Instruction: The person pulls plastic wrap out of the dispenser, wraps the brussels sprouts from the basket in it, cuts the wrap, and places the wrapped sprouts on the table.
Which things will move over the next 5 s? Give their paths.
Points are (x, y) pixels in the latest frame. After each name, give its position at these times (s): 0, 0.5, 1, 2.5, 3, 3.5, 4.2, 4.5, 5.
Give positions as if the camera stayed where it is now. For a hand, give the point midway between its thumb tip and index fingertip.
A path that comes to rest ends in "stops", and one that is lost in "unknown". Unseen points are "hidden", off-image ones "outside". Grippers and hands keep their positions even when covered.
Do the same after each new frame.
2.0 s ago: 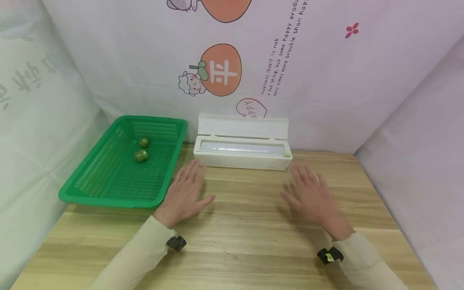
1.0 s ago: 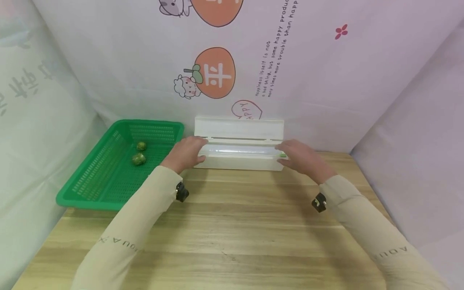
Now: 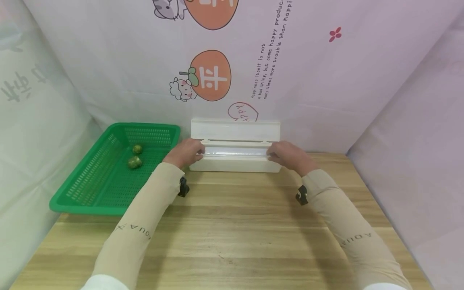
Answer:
left hand: (209, 157) (207, 156) (208, 152) (208, 148) (206, 148) (202, 146) (201, 144) (199, 143) (197, 144)
right hand: (274, 159) (274, 157) (275, 155) (273, 148) (276, 148) (277, 146) (283, 145) (285, 144) (289, 144)

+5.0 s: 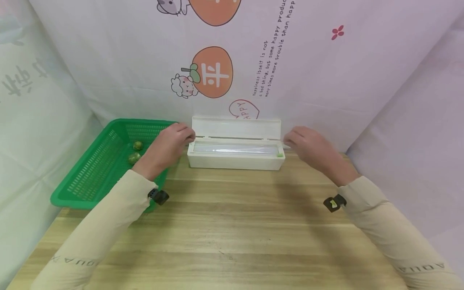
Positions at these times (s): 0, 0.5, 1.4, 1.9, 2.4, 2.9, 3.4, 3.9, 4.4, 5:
clear plastic wrap: (238, 147) (238, 149) (236, 178) (235, 184) stops
left hand: (198, 140) (195, 141) (191, 194) (194, 208) (196, 209) (199, 207) (200, 206) (200, 207) (200, 207) (200, 186)
right hand: (290, 141) (294, 144) (290, 197) (284, 211) (281, 211) (278, 213) (278, 210) (283, 210) (283, 206) (282, 207)

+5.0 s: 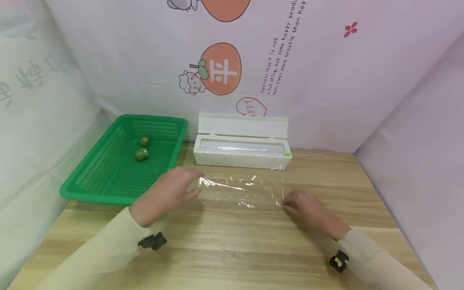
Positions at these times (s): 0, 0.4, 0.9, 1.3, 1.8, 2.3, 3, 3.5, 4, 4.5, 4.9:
green brussels sprout: (142, 154) (142, 154) (142, 154) (142, 154) (142, 153) (143, 152) (147, 146) (158, 143) (191, 156) (224, 181) (235, 189)
left hand: (206, 183) (174, 143) (152, 137) (149, 146) (149, 150) (149, 152) (156, 150) (167, 146) (197, 160) (230, 185) (244, 195)

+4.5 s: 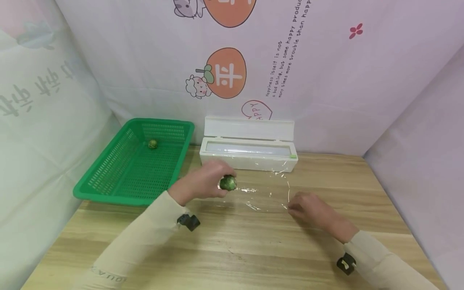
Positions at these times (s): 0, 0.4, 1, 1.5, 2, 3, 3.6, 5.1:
green brussels sprout: (228, 183) (240, 191) (246, 193) stops
left hand: (235, 187) (248, 197) (253, 197) (254, 199) (255, 197) (228, 207) (225, 209) (225, 191)
right hand: (293, 210) (292, 210) (293, 210) (293, 210) (293, 210) (280, 215) (282, 213) (284, 198)

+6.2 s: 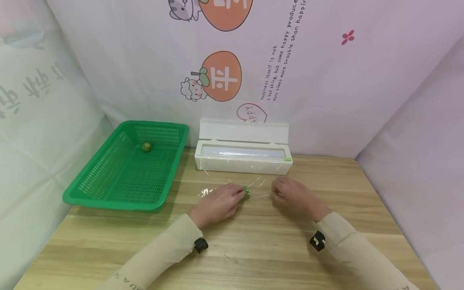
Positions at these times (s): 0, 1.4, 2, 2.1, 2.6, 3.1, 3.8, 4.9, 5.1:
clear plastic wrap: (243, 182) (243, 179) (243, 177) (244, 177) (243, 175) stops
green brussels sprout: (245, 193) (244, 191) (245, 188) (244, 188) (243, 184) (244, 183) stops
left hand: (246, 199) (247, 193) (248, 189) (248, 189) (247, 186) (248, 185) stops
right hand: (279, 194) (251, 192) (251, 191) (251, 191) (249, 186) (249, 185) (250, 182) stops

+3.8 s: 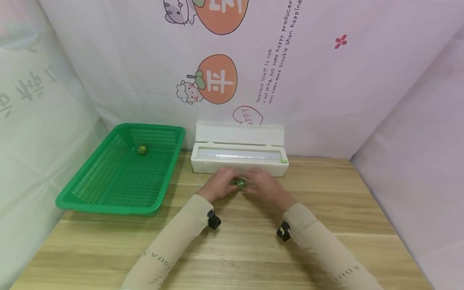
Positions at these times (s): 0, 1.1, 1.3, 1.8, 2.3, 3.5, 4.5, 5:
left hand: (245, 185) (245, 183) (245, 184) (244, 183) (245, 180) (244, 175) (243, 176) (258, 165)
right hand: (246, 184) (245, 183) (244, 182) (246, 183) (243, 180) (244, 174) (256, 170) (287, 160)

